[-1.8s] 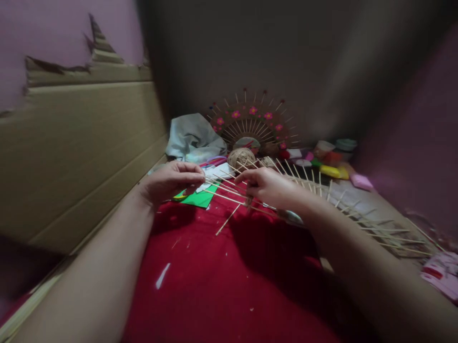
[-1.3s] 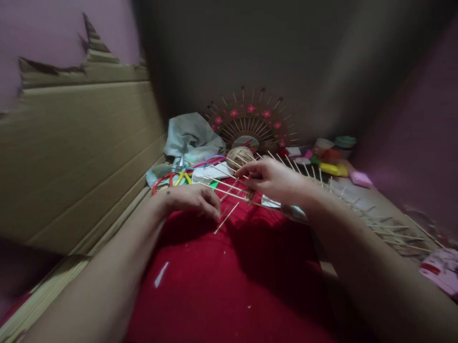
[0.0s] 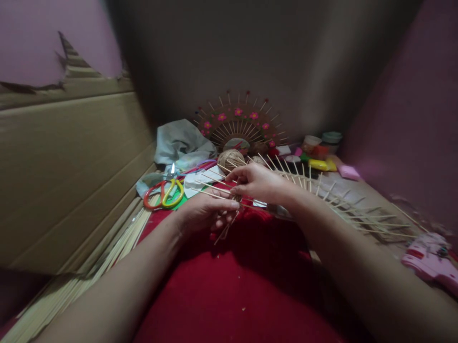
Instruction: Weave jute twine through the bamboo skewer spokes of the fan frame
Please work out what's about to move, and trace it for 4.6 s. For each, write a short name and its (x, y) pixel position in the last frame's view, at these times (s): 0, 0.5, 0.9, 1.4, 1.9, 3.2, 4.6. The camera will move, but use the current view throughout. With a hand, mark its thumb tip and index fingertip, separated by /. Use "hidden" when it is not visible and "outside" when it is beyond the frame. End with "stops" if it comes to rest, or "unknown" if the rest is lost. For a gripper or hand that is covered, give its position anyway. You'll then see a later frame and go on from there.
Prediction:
bamboo skewer fan frame with pale blue center: (295, 183) (302, 187) (303, 199) (300, 201) (297, 205) (299, 200) (297, 198)
jute twine strand: (233, 215) (230, 220) (232, 216) (225, 210) (226, 207) (221, 203) (236, 208)
left hand: (239, 207)/(235, 213) (238, 208)/(233, 216) (237, 217)/(231, 232) (220, 209)/(214, 214) (222, 203)/(219, 209) (222, 206)/(218, 213) (233, 202)/(240, 212)
right hand: (232, 192)/(224, 186) (239, 197)/(231, 194) (245, 211)/(234, 204) (240, 214)/(229, 212) (232, 219)/(230, 219) (239, 211)/(226, 203) (235, 231)/(232, 233)

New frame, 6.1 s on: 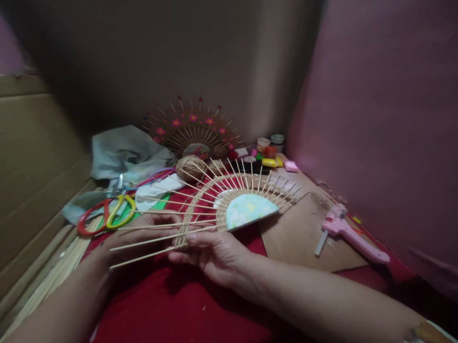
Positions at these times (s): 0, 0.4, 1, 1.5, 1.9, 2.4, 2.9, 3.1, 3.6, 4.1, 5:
bamboo skewer fan frame with pale blue center: (236, 195) (236, 201) (230, 205) stops
jute twine strand: (179, 233) (182, 239) (169, 244) (150, 245) (150, 246) (153, 241) (165, 240) (176, 232) (167, 232) (166, 232) (162, 232)
left hand: (177, 231)/(178, 227) (181, 226)/(186, 224) (152, 248)/(154, 246) (111, 249)/(112, 257) (116, 251)/(112, 258) (125, 232)/(112, 244) (149, 234)/(146, 243) (172, 221)/(168, 228) (152, 220)/(149, 222) (150, 221)/(148, 225) (143, 211)/(139, 214)
right hand: (187, 241)/(183, 237) (186, 244)/(181, 243) (184, 251)/(183, 250) (183, 253)/(184, 252) (183, 253)/(184, 252) (183, 253)/(183, 252) (183, 255)/(182, 254) (184, 257)/(183, 256) stops

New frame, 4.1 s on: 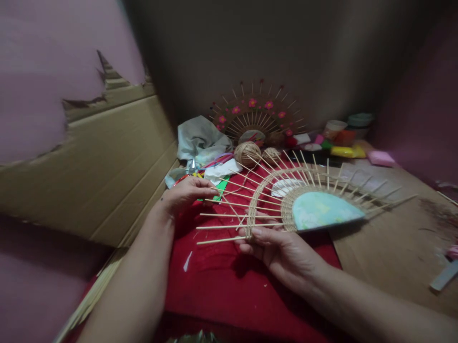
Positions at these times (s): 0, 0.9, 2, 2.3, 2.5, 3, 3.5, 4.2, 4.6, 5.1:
bamboo skewer fan frame with pale blue center: (303, 193) (303, 193) (307, 190) (306, 189) (304, 188) (306, 188) (306, 189) (292, 189) stops
jute twine strand: (231, 207) (228, 206) (251, 189) (255, 186) (252, 188) (250, 187) (238, 187) (246, 178) (246, 182) (228, 175)
left hand: (220, 194)/(217, 198) (215, 185)/(212, 187) unknown
right hand: (252, 232)/(250, 231) (253, 232)/(251, 232) (257, 229)/(254, 225) (258, 232)/(253, 231) (259, 232)/(254, 231) (258, 233)/(248, 228) (258, 236)/(248, 231) (254, 257)/(236, 231) (251, 255)/(235, 239) (250, 256)/(236, 237)

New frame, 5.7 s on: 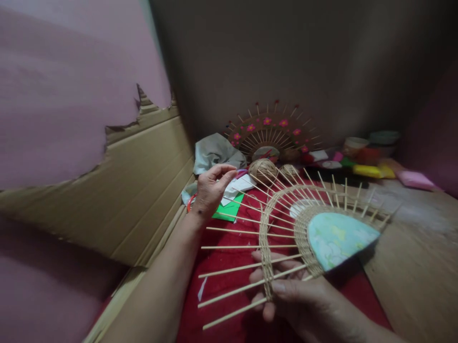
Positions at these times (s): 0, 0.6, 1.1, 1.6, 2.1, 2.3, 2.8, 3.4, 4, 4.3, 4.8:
bamboo skewer fan frame with pale blue center: (313, 218) (318, 214) (341, 205) (380, 199) (407, 200) (419, 203) (395, 194) (345, 209) (324, 207) (341, 216) (335, 219)
jute twine strand: (248, 193) (243, 198) (261, 190) (273, 187) (297, 191) (304, 189) hidden hidden hidden hidden hidden
left hand: (236, 174)/(237, 171) (222, 187)/(223, 192) (247, 193)/(250, 196) (266, 184)/(261, 187) (288, 187)/(272, 159) (289, 187)/(270, 145) (200, 209)/(154, 194) (272, 238)/(267, 229) (266, 247)/(263, 235) (270, 254)/(263, 239) (245, 254)/(245, 249)
right hand: (275, 292)/(257, 255) (276, 290)/(261, 263) (274, 270)/(262, 244) (275, 268)/(263, 253) (275, 270)/(266, 252) (271, 273)/(266, 253) (291, 270)/(280, 247) (274, 260)/(270, 247) (350, 237)/(340, 239) (345, 108)/(335, 91) (304, 142)/(291, 132)

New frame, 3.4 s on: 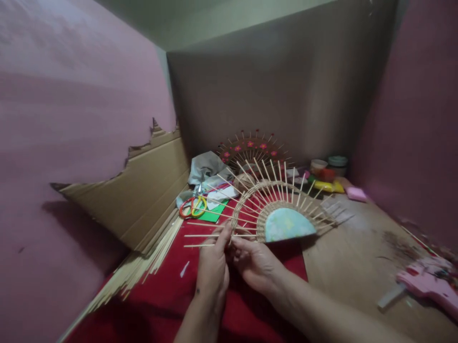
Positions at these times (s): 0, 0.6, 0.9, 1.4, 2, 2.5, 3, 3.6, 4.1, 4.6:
bamboo skewer fan frame with pale blue center: (281, 208) (268, 206) (276, 211) (271, 213) (269, 211) (271, 210) (274, 213) (271, 215) (274, 212) (275, 213)
jute twine strand: hidden hidden hidden hidden hidden hidden hidden (245, 197) (247, 176) (244, 176)
left hand: (234, 226)/(234, 222) (229, 231)/(230, 226) (230, 235)/(229, 228) (218, 241)/(218, 237) (223, 224)/(219, 216) (244, 199)/(231, 186) (247, 200)/(243, 195) (249, 203)/(245, 198) (249, 197)/(251, 201) (250, 196)/(251, 201)
right hand: (232, 239)/(232, 233) (267, 218)/(264, 221) (271, 148)/(268, 138) (253, 164)/(246, 158) (257, 160)/(249, 157) (251, 165)/(242, 162) (259, 165)/(245, 168) (257, 190)/(256, 195) (249, 157)/(251, 158) (245, 157)/(249, 160)

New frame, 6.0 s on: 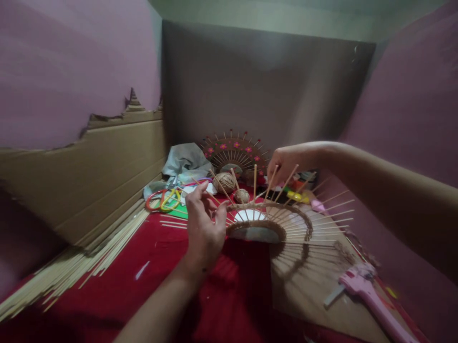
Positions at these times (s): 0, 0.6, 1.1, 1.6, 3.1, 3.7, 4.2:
bamboo skewer fan frame with pale blue center: (258, 220) (259, 218) (260, 219) (262, 217) (261, 219) (265, 216) (266, 217)
jute twine strand: (262, 193) (260, 188) (258, 187) (259, 174) (260, 180) (278, 195) hidden
left hand: (226, 202)/(210, 183) (229, 203)/(223, 190) (247, 199)/(240, 190) (253, 197)/(248, 201) (252, 199)/(246, 204) (250, 200)/(248, 194) (248, 196)/(245, 194)
right hand: (275, 189)/(273, 189) (274, 184)/(271, 187) (274, 183)/(269, 185) (273, 162)/(273, 165) (272, 161)/(275, 164) (292, 197)/(295, 199) unknown

